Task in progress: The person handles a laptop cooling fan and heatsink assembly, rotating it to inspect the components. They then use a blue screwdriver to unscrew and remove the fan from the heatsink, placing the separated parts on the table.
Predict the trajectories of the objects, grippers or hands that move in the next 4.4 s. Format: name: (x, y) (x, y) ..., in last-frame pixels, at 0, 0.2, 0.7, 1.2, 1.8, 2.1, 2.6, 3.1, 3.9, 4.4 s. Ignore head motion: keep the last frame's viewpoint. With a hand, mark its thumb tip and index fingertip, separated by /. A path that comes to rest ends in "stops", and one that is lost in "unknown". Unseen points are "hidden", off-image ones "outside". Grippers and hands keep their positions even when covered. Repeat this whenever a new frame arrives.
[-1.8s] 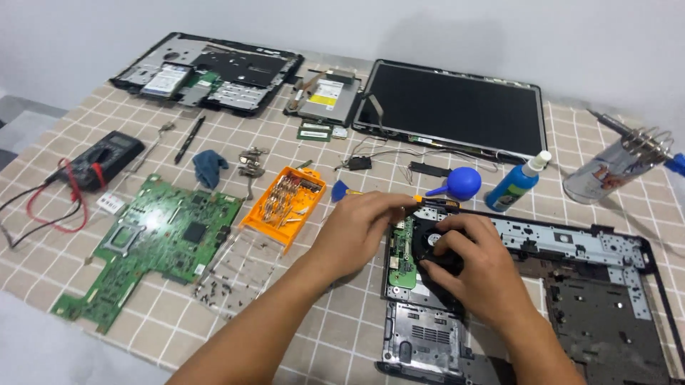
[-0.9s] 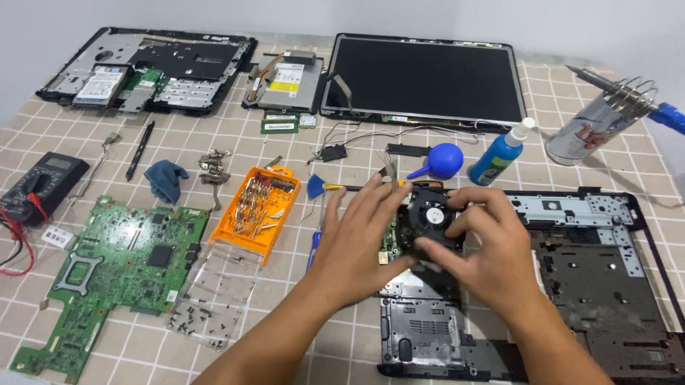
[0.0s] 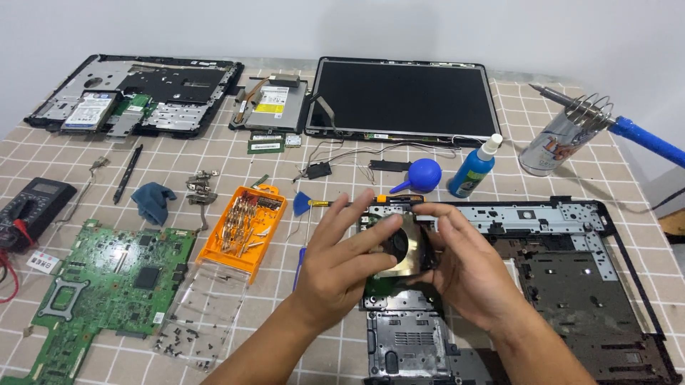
black laptop cooling fan: (400, 246) (395, 240) (398, 231) (393, 232) (389, 232) (388, 218) (406, 224) (407, 223) (391, 220) (397, 221)
metal fan cover plate: (398, 247) (398, 244) (400, 233) (397, 233) (408, 231) (432, 221) (418, 222) (411, 225) (394, 222) (400, 222)
left hand: (383, 256)/(393, 261) (371, 245)/(391, 252) (382, 243)/(385, 203) (378, 240)/(378, 201) (357, 217)/(357, 216) (374, 239)/(373, 196) (378, 236)/(384, 204) (382, 237)/(386, 211) (372, 225)/(367, 207) (369, 223)/(373, 206)
right hand: (438, 218)/(413, 210) (423, 247)/(410, 210) (413, 247)/(412, 198) (396, 266)/(410, 204) (399, 273)/(439, 205) (412, 261)/(461, 198) (401, 268)/(454, 201) (399, 257)/(441, 204) (387, 262)/(423, 196) (393, 257)/(425, 202)

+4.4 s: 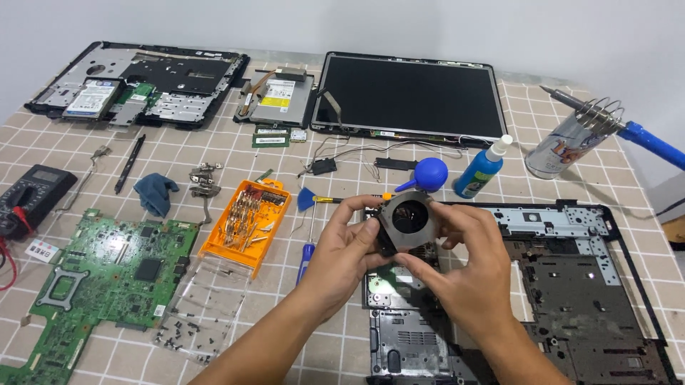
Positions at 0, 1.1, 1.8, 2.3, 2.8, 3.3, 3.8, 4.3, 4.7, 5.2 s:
black laptop cooling fan: (406, 220) (395, 218) (391, 215) (400, 213) (400, 218) (396, 218) (396, 220) (403, 222) (394, 220) (404, 251)
metal fan cover plate: (409, 221) (452, 215) (423, 211) (401, 214) (397, 220) (393, 220) (395, 222) (402, 223) (458, 207) (419, 256)
left hand: (377, 221)/(380, 204) (379, 235)/(380, 196) (388, 248)/(376, 200) (376, 226)/(374, 203) (370, 223)/(379, 201) (379, 232)/(379, 197) (378, 232)/(382, 199) (393, 245)/(388, 199) (374, 222)/(385, 198) (383, 231)/(405, 212)
right hand: (400, 257)/(435, 201) (463, 227)/(466, 187) (433, 234)/(452, 210) (406, 253)/(426, 207) (404, 255)/(429, 204) (406, 253)/(422, 204) (407, 253)/(421, 208) (410, 248)/(428, 213) (482, 221)/(488, 184) (440, 231)/(439, 231)

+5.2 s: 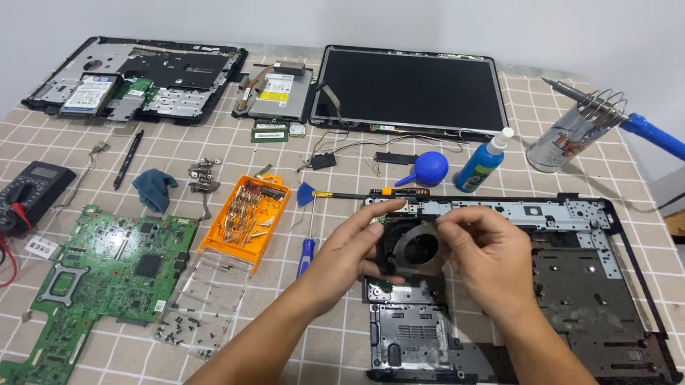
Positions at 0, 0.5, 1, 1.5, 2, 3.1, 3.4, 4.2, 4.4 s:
black laptop cooling fan: (404, 245) (414, 256) (406, 243) (390, 233) (390, 229) (404, 229) stops
metal fan cover plate: (420, 250) (417, 259) (409, 243) (397, 236) (395, 231) (405, 226) stops
left hand: (382, 225)/(404, 206) (403, 252)/(420, 223) (400, 246)/(407, 212) (379, 222)/(389, 196) (376, 218)/(385, 194) (393, 239)/(387, 197) (394, 240)/(391, 207) (392, 240)/(386, 194) (386, 237)/(383, 191)
right hand: (441, 224)/(440, 224) (424, 232)/(428, 226) (427, 230)/(429, 208) (392, 274)/(410, 200) (403, 259)/(416, 203) (428, 234)/(427, 215) (430, 233)/(429, 216) (439, 223)/(429, 211) (433, 224)/(427, 200)

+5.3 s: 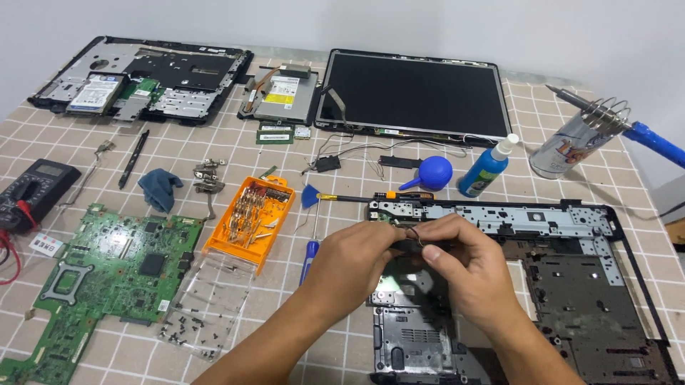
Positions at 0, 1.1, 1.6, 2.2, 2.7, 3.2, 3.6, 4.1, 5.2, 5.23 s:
black laptop cooling fan: (408, 244) (383, 203) (269, 135) (282, 142) (287, 147) (304, 157) (294, 152) (290, 293) outside outside
metal fan cover plate: hidden (388, 204) (273, 134) (286, 140) (292, 146) (310, 157) (300, 151) (298, 294) outside outside
blue screwdriver: (310, 257) (310, 257) (310, 257) (312, 256) (378, 266) (405, 254) (415, 248) (429, 245) (394, 261) (392, 261)
left hand: (385, 255)/(402, 239) (361, 207)/(358, 186) (264, 159)/(262, 144) (284, 163)/(275, 151) (276, 162)/(272, 144) (290, 167)/(281, 154) (284, 166)/(256, 146) (276, 309)/(254, 243) outside/(309, 370) outside/(308, 370)
right hand: (427, 248)/(422, 240) (427, 236)/(431, 193) (385, 281)/(377, 266) (326, 303)/(292, 293) (367, 289)/(359, 261) (406, 265)/(412, 240) (417, 260)/(423, 235) (440, 256)/(440, 242) (402, 263)/(392, 259) (401, 265)/(390, 261)

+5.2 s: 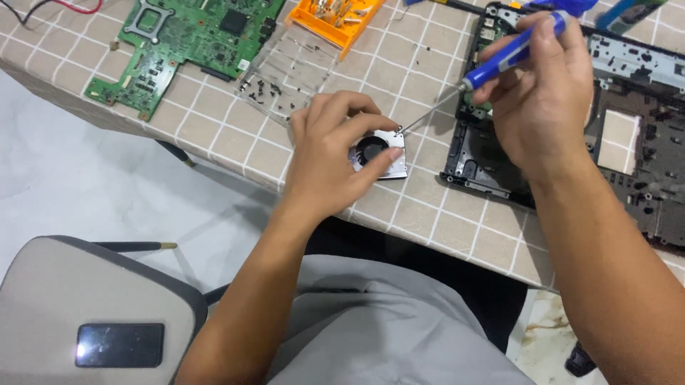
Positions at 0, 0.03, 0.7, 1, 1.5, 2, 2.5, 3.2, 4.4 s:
left hand: (400, 152)/(393, 130) (399, 150)/(393, 130) (391, 141)/(387, 138) (386, 140)/(383, 137) (392, 140)/(388, 132) (415, 181)/(396, 129) stops
right hand: (543, 24)/(522, 30) (540, 25)/(520, 31) (531, 27)/(515, 31) (533, 44)/outside (537, 52)/outside (548, 50)/outside (538, 55)/outside (541, 57)/outside (542, 56)/outside

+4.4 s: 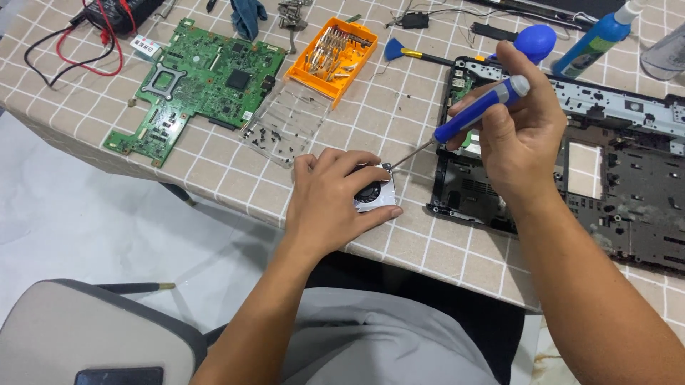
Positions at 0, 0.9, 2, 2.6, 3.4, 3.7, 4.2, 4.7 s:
blue screwdriver: (473, 113) (474, 114) (483, 115) (481, 113) (473, 118) (471, 119) (468, 120) (490, 106)
left hand: (399, 213)/(386, 180) (401, 212)/(387, 179) (401, 214)/(388, 180) (385, 186)/(382, 179) (380, 185)/(378, 184) (379, 184)/(379, 182) (380, 184)/(379, 183) (391, 193)/(383, 173)
right hand: (494, 110)/(501, 50) (495, 111)/(498, 55) (499, 118)/(509, 60) (507, 106)/(503, 59) (494, 110)/(495, 66) (495, 115)/(495, 60) (487, 117)/(498, 53) (516, 101)/(533, 37)

